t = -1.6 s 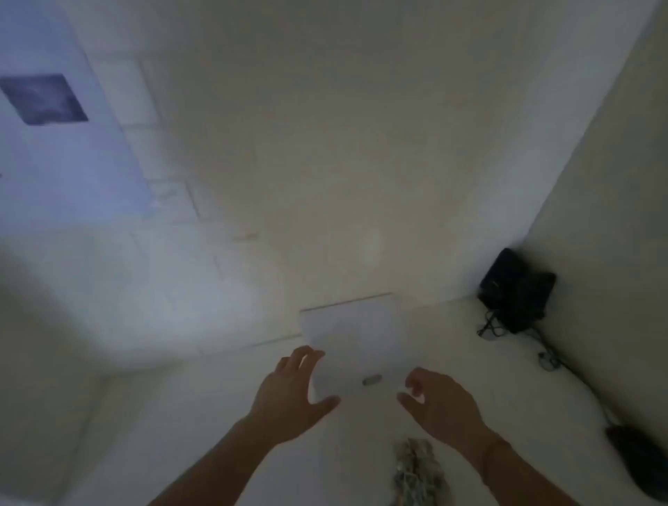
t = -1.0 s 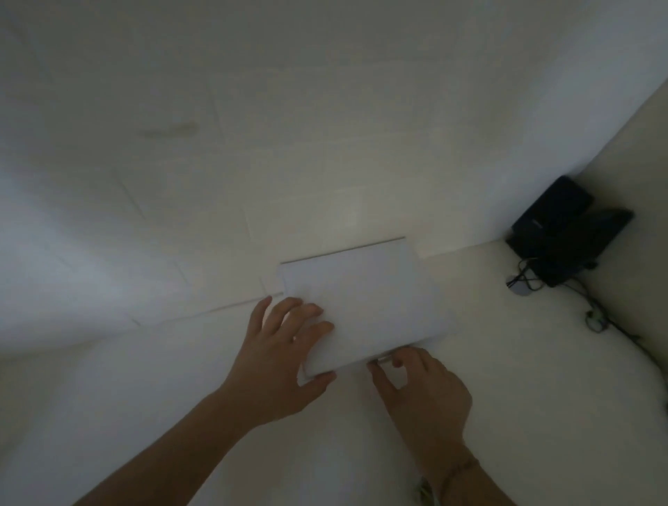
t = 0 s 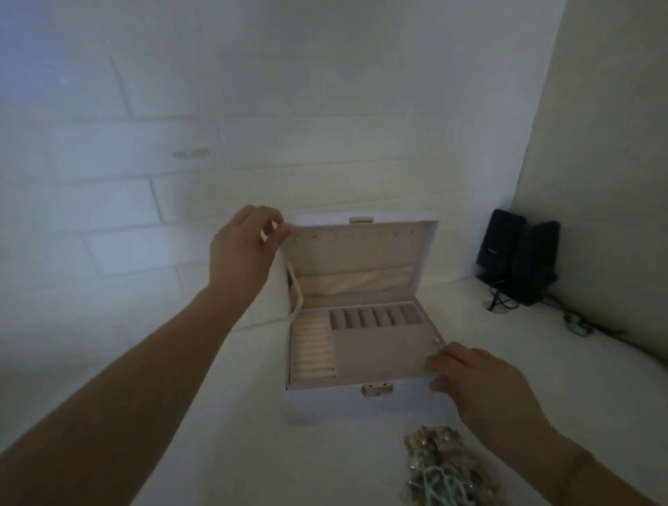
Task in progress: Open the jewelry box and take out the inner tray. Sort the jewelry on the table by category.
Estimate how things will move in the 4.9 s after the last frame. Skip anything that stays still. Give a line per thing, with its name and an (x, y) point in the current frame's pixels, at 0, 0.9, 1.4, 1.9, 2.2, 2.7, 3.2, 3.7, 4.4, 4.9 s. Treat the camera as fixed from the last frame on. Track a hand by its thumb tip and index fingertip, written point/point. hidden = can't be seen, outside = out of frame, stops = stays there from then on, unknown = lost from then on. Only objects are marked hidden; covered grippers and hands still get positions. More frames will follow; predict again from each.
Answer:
white jewelry box: (363, 316) (364, 318) (356, 311) (360, 305) (357, 294) (366, 319) (366, 320) (365, 314) (370, 305) (367, 302)
jewelry box inner tray: (363, 344) (363, 344) (363, 344) (376, 356) (375, 346) (443, 235) (516, 349) (526, 377) stops
pile of mixed jewelry: (449, 472) (449, 472) (449, 472) (449, 472) (449, 472) (449, 472) (449, 472) (438, 501) outside outside
left hand: (287, 223)/(277, 223) (300, 344)/(298, 316) (298, 346)/(299, 315) (298, 347)/(300, 318) (288, 342)/(295, 318) (299, 356)/(299, 318) (331, 399)/(315, 389) (331, 402)/(319, 395) (345, 386)/(344, 356) outside/(561, 505)
right hand: (439, 391)/(428, 381) (437, 369)/(435, 370) (337, 341)/(341, 325) (324, 341)/(339, 335) (326, 326)/(341, 326) (429, 211)/(435, 212) (475, 333)/(482, 344) outside/(390, 439) outside outside

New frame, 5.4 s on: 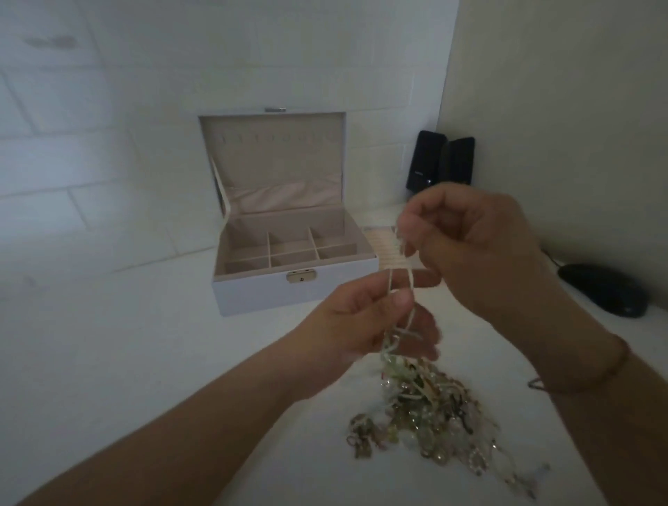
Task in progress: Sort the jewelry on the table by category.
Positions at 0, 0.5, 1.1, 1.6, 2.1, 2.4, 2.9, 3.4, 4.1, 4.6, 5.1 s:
green ribbon earring: (400, 282) (450, 280) (521, 265) (376, 230) (302, 321) (303, 327) (291, 313) (275, 323) (309, 313) (263, 324) (263, 324)
green ribbon earring: (402, 370) (323, 392) (315, 425) (307, 409) (305, 412) (298, 409) (331, 260) (298, 316) (319, 316) stops
gold spiral earring: hidden hidden (287, 413) (238, 426) (238, 426) (238, 426) (238, 426) (238, 426) (238, 426) (238, 426) (269, 418)
left hand: (415, 295)/(439, 296) (361, 334)/(367, 351) (353, 377)/(358, 398) (295, 344)/(308, 374) (285, 271)/(292, 288) (310, 319)/(315, 301) (285, 307)/(291, 305) (270, 282)/(289, 281) (314, 311)/(326, 303) (323, 392)/(331, 364) (302, 418)/(344, 396)
right hand: (400, 220)/(401, 230) (482, 215)/(471, 231) (615, 226)/(638, 239) (392, 190)/(380, 190) (310, 292)/(304, 284) (271, 405)/(269, 391) (331, 267)/(325, 265) (327, 319)/(286, 292) (408, 343)/(404, 346) (433, 399)/(406, 367) (422, 350)/(407, 339)

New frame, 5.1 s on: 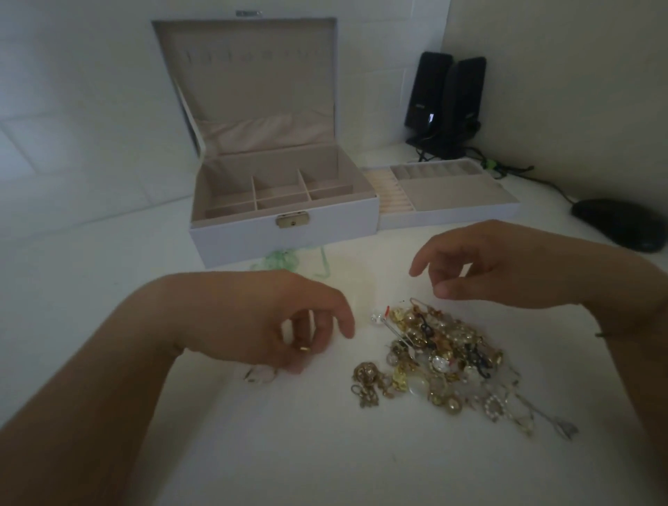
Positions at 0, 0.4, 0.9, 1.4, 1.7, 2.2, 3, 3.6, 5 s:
gold spiral earring: (263, 370) (341, 304) (371, 301) (350, 262) (357, 249) (363, 267) (352, 248) (357, 252) (372, 249)
gold spiral earring: (522, 421) (522, 421) (517, 384) (389, 254) (381, 269) (373, 276) (369, 261) (382, 258) (388, 251)
left hand: (299, 369)/(346, 344) (368, 295)/(387, 287) (380, 290)/(374, 258) (345, 242)/(336, 221) (363, 256)/(359, 233) (375, 261)/(364, 256) (356, 242)/(348, 227) (364, 249)/(353, 244) (383, 313)/(387, 291)
right hand: (430, 292)/(413, 281) (483, 372)/(478, 347) (522, 392)/(515, 383) (376, 246)/(387, 254) (364, 257)/(377, 262) (365, 250)/(358, 269) (358, 272)/(339, 242) (364, 278)/(355, 236) (404, 248)/(400, 227)

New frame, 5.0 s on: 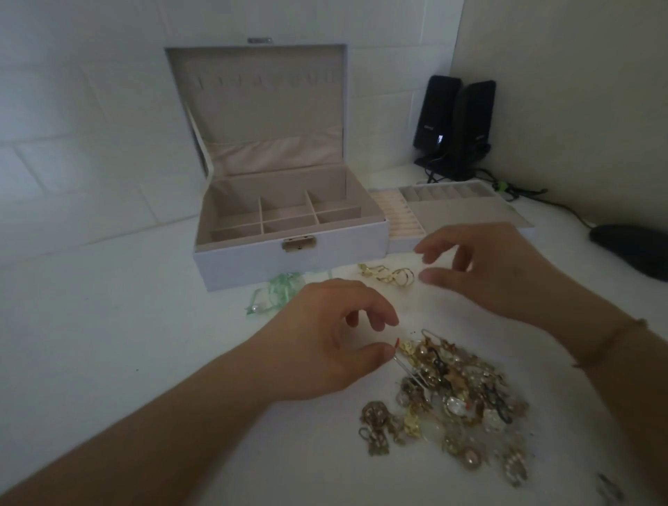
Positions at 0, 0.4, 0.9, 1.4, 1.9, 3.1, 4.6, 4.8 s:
silver key earring: (414, 375) (411, 376) (415, 377) (442, 286) (548, 358) (476, 221) (433, 272) (433, 272)
left hand: (395, 346)/(399, 322) (391, 365)/(400, 358) (398, 366)/(397, 360) (418, 351)/(416, 325) (452, 436)/(464, 342) (428, 321)/(419, 270) (392, 346)/(401, 327) (389, 356)/(406, 342)
right hand: (416, 275)/(411, 252) (433, 359)/(415, 347) (413, 382)/(394, 364) (421, 284)/(424, 297) (531, 430)/(537, 387) (480, 209)/(458, 227) (461, 364)/(444, 355) (457, 371)/(441, 356)

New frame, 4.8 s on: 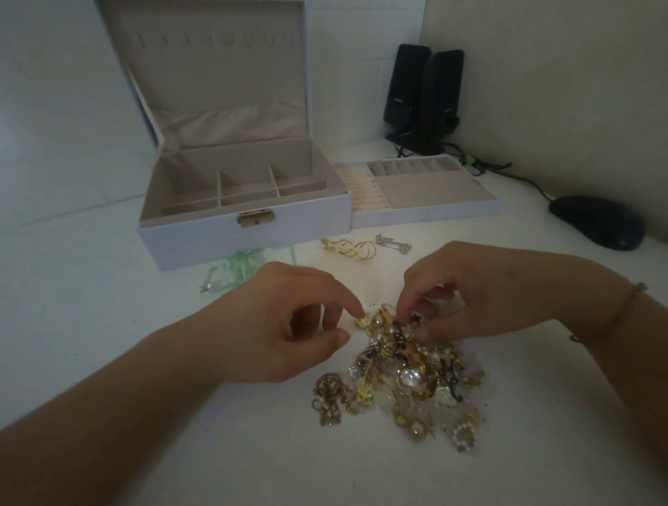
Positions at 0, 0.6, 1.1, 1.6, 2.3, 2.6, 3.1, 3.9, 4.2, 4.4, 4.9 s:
flower earring with pearl drops: hidden (367, 319) (399, 316) (371, 308) (352, 280) (353, 273) (333, 243) (336, 255) (335, 263) (339, 264) (346, 283)
flower earring with pearl drops: hidden hidden hidden hidden (340, 344) (360, 334) (368, 327) (422, 240) (407, 246) (420, 251) (428, 246)
left hand: (344, 328)/(362, 313) (360, 310)/(369, 307) (392, 317)/(394, 310) (370, 313)/(377, 304) (360, 277)/(357, 274) (356, 271)/(354, 266) (332, 251)/(336, 256) (338, 271)/(339, 258) (343, 270)/(345, 260) (345, 270)/(351, 261) (353, 288)/(360, 284)
right hand: (411, 340)/(396, 327) (406, 331)/(380, 311) (398, 297)/(376, 268) (405, 302)/(393, 297) (444, 388)/(423, 373) (368, 358)/(371, 333) (361, 340)/(361, 337) (403, 248)/(387, 238) (402, 261)/(395, 247) (381, 272)/(370, 258) (368, 255)/(369, 255)

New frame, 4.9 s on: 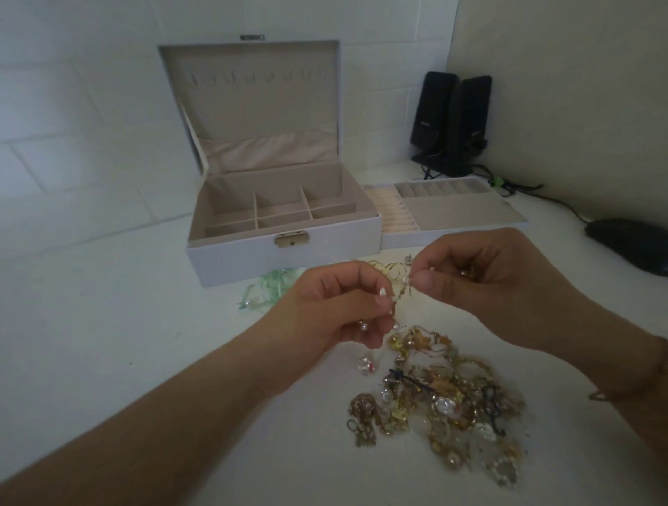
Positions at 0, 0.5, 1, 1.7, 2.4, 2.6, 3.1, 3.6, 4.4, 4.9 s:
flower earring with pearl drops: (384, 306) (390, 303) (389, 306) (377, 295) (374, 279) (379, 271) (386, 295) (387, 296) (389, 285) (389, 289)
flower earring with pearl drops: (466, 272) (460, 286) (449, 293) (436, 302) (436, 263) (432, 265) (427, 284) (418, 292) (410, 285) (406, 287)
left hand: (391, 311)/(397, 307) (390, 308)/(399, 310) (388, 293)/(398, 304) (382, 300)/(388, 288) (387, 281)/(384, 280) (401, 290)/(387, 280) (398, 286)/(393, 283) (398, 287)/(392, 282) (402, 299)/(389, 293) (409, 316)/(388, 308)
right hand: (405, 279)/(406, 279) (402, 296)/(400, 292) (410, 291)/(407, 298) (439, 320)/(402, 277) (452, 284)/(415, 264) (449, 270)/(411, 253) (444, 279)/(416, 270) (434, 294)/(408, 277) (413, 297)/(408, 266) (402, 301)/(398, 278)

